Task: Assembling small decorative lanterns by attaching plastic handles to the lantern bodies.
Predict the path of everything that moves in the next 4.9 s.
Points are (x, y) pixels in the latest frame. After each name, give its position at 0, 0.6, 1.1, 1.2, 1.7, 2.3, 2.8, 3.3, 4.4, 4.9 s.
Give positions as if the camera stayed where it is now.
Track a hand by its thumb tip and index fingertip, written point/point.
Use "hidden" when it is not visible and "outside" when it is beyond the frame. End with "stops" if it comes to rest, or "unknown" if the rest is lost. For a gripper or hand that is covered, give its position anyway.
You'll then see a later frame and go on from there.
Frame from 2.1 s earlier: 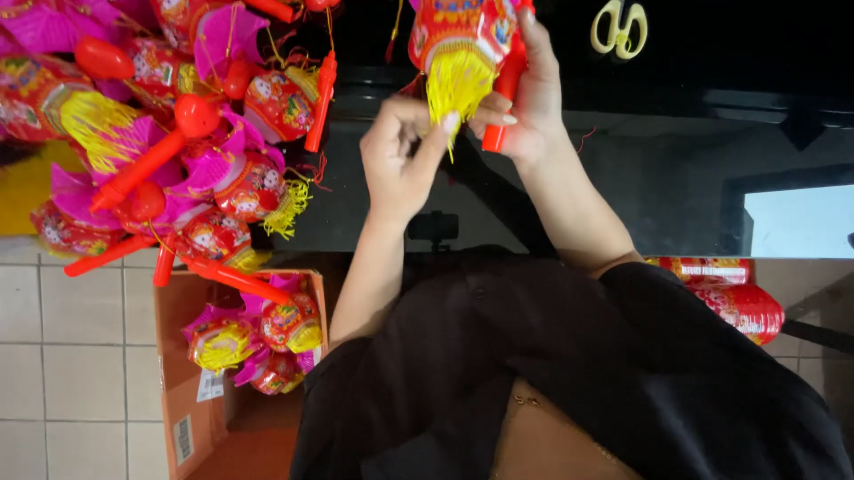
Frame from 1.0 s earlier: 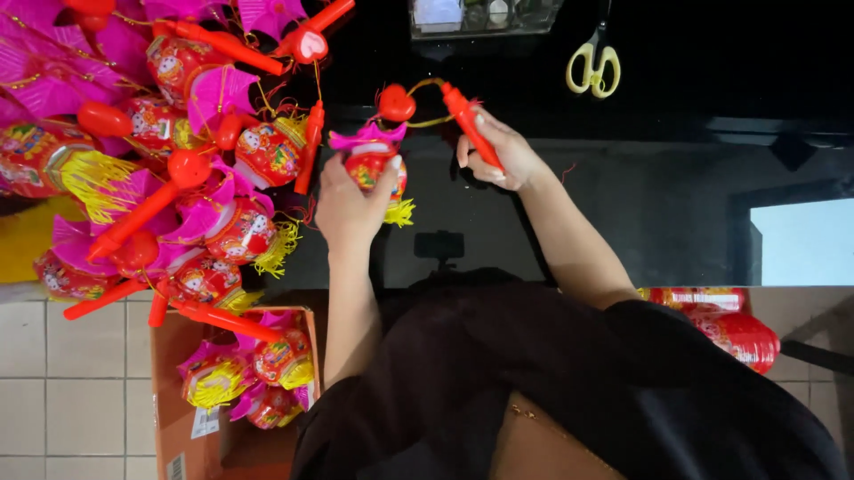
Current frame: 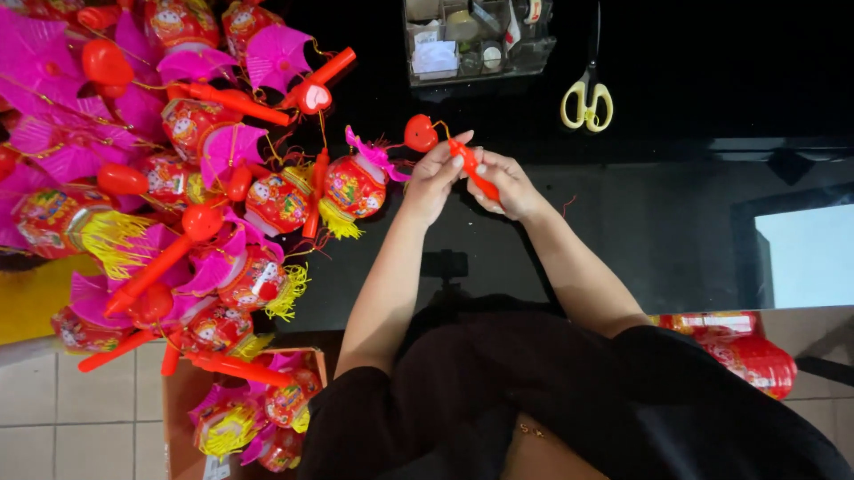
red plastic lantern handle: (474, 171) (466, 176) (463, 159) (463, 160) (463, 157) (463, 160) (461, 169) (463, 179) (499, 159) (490, 155)
left hand: (461, 159)/(467, 134) (449, 164)/(451, 144) (437, 151)/(439, 140) (431, 151)/(435, 140) (425, 145)/(431, 136) (431, 147)/(435, 138) (421, 144)/(431, 137) (416, 142)/(429, 144) (437, 138)/(450, 146) (437, 142)/(441, 141)
right hand: (477, 165)/(471, 175) (476, 168)/(460, 184) (475, 173)/(477, 152) (474, 177)/(476, 147) (474, 181)/(495, 148) (479, 167)/(476, 156) (466, 187)/(476, 161) (464, 191)/(464, 188) (482, 167)/(479, 157) (478, 149)/(485, 146)

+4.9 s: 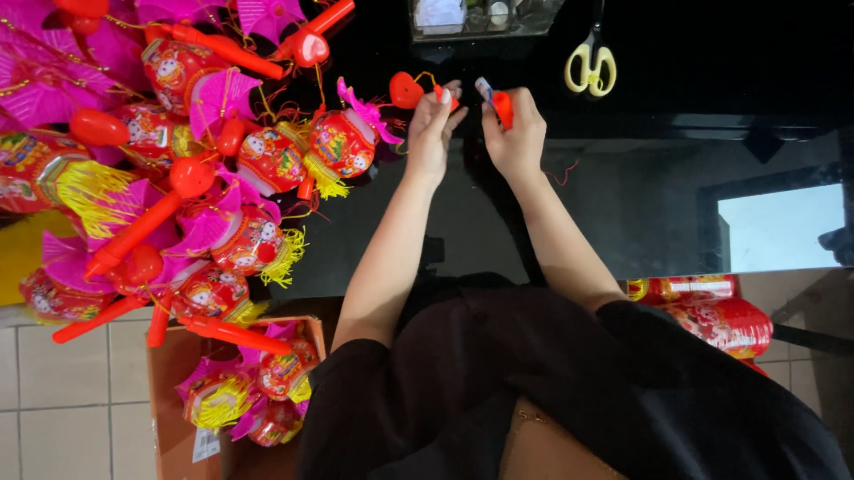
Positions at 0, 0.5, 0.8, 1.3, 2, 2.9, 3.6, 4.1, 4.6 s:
red plastic lantern handle: (503, 109) (506, 141) (465, 140) (465, 134) (462, 127) (460, 125) (461, 121) stops
small blue and white battery: (484, 89) (472, 102) stops
left hand: (447, 95)/(451, 95) (447, 101)/(454, 87) (428, 99)/(441, 96) (427, 101)/(432, 83) (426, 103)/(431, 86) (426, 101)/(429, 83) (438, 106)/(436, 80) (442, 106)/(448, 88) (433, 102)/(439, 99)
right hand: (490, 103)/(498, 99) (496, 135)/(493, 124) (462, 152)/(463, 146) (474, 145)/(475, 133) (472, 139)/(477, 134) stops

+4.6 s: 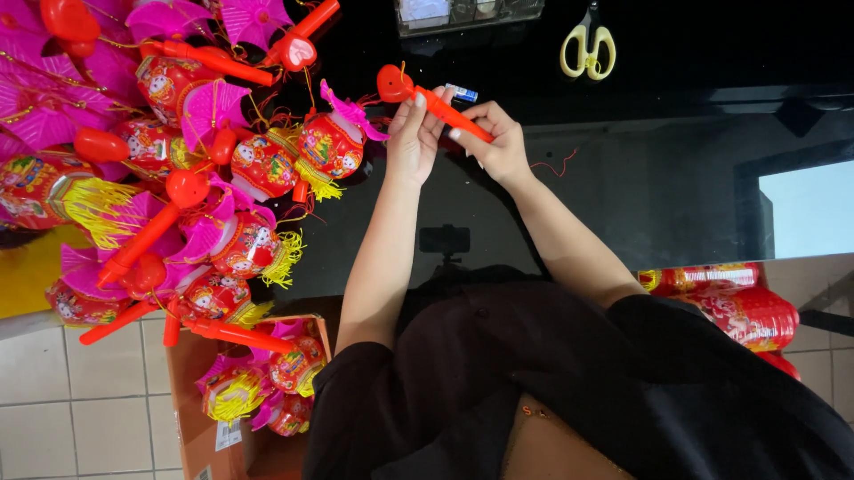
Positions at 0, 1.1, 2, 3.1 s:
red lantern with pink roof and yellow tassel: (331, 144) (331, 144) (331, 144) (340, 222)
red plastic lantern handle: (452, 115) (450, 121) (452, 130) (433, 231)
left hand: (419, 98)/(425, 94) (432, 109)/(434, 96) (424, 122)/(431, 94) (475, 263)/(476, 179)
right hand: (454, 131)/(462, 122) (464, 135)/(458, 131) (460, 144)/(464, 120) (458, 235)/(467, 253)

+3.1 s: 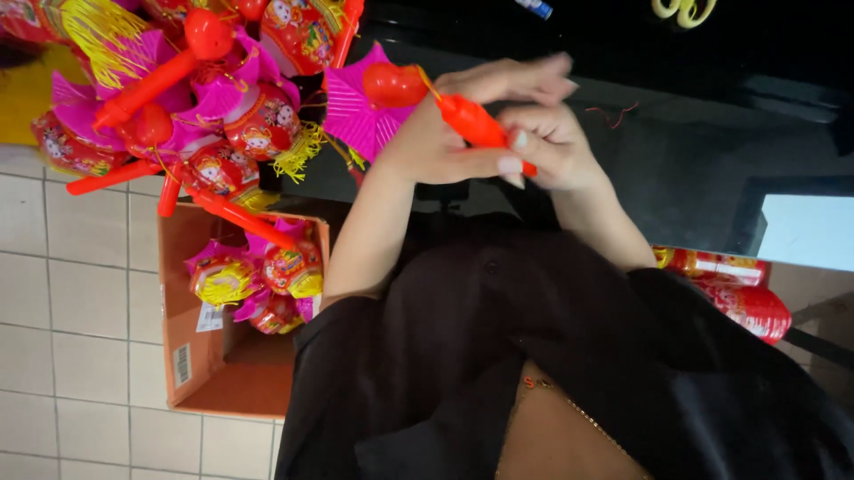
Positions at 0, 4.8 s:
red lantern with pink roof and yellow tassel: (300, 32) (548, 43)
left hand: (533, 167)/(562, 67) (468, 73)/(502, 57)

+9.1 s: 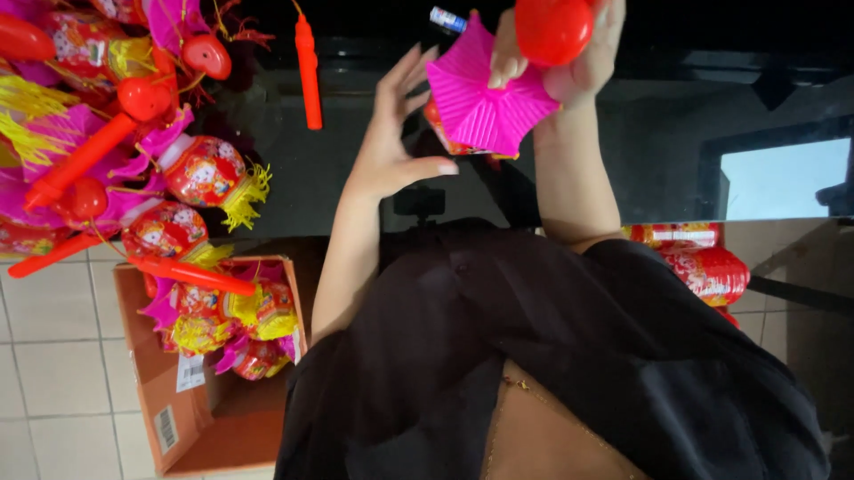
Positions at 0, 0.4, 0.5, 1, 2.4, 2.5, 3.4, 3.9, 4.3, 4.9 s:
red lantern with pink roof and yellow tassel: hidden (418, 93) (401, 80) (429, 87) (394, 77) (370, 71) (311, 59) stops
red plastic lantern handle: hidden (540, 23) (548, 36) (539, 36) (521, 49) (516, 43) (457, 52) (449, 56) (433, 27) (423, 25)
left hand: (455, 167)/(417, 54) (452, 121)/(386, 48) (447, 101)/(357, 46) (470, 109)/(378, 28) (412, 121)/(364, 57) (396, 108)/(336, 65) (451, 39)/(467, 14) (427, 36)/(434, 10) (416, 28)/outside (398, 24)/outside

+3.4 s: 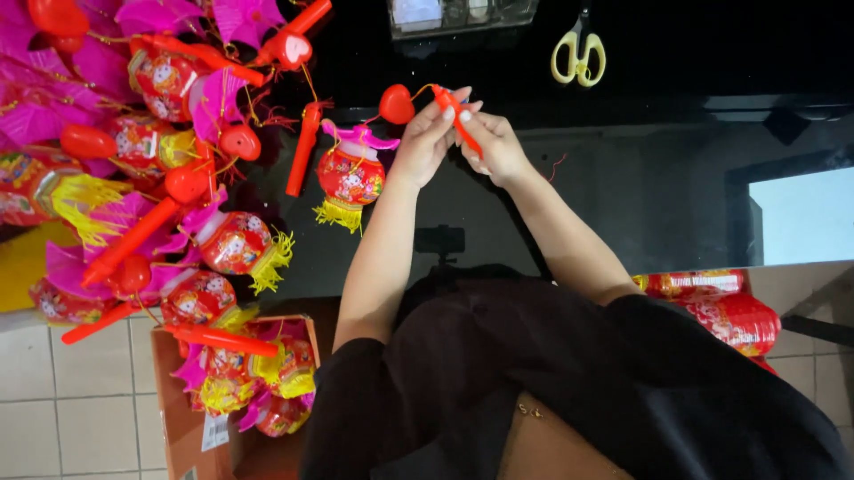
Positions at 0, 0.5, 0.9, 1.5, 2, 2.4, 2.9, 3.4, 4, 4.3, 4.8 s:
red plastic lantern handle: (458, 121) (451, 125) (435, 102) (427, 100) (431, 102) (435, 103) (435, 106) (431, 108) (446, 95) (411, 111) (395, 115)
left hand: (452, 112)/(464, 90) (430, 109)/(436, 87) (421, 103)/(423, 80) (405, 101)/(407, 76) (405, 95)/(407, 75) (407, 94)/(409, 77) (407, 92)/(409, 80) (402, 90)/(406, 84) (389, 85)/(397, 81) (396, 90)/(400, 91) (378, 82)/(380, 92)
right hand: (464, 114)/(456, 137) (464, 124)/(449, 135) (466, 111)/(453, 105) (466, 107)/(448, 113) (459, 110)/(453, 106) (454, 117)/(459, 98) (453, 122)/(456, 102) (449, 121)/(450, 100) (461, 113)/(465, 90) (422, 142)/(420, 118) (428, 98)/(437, 48)

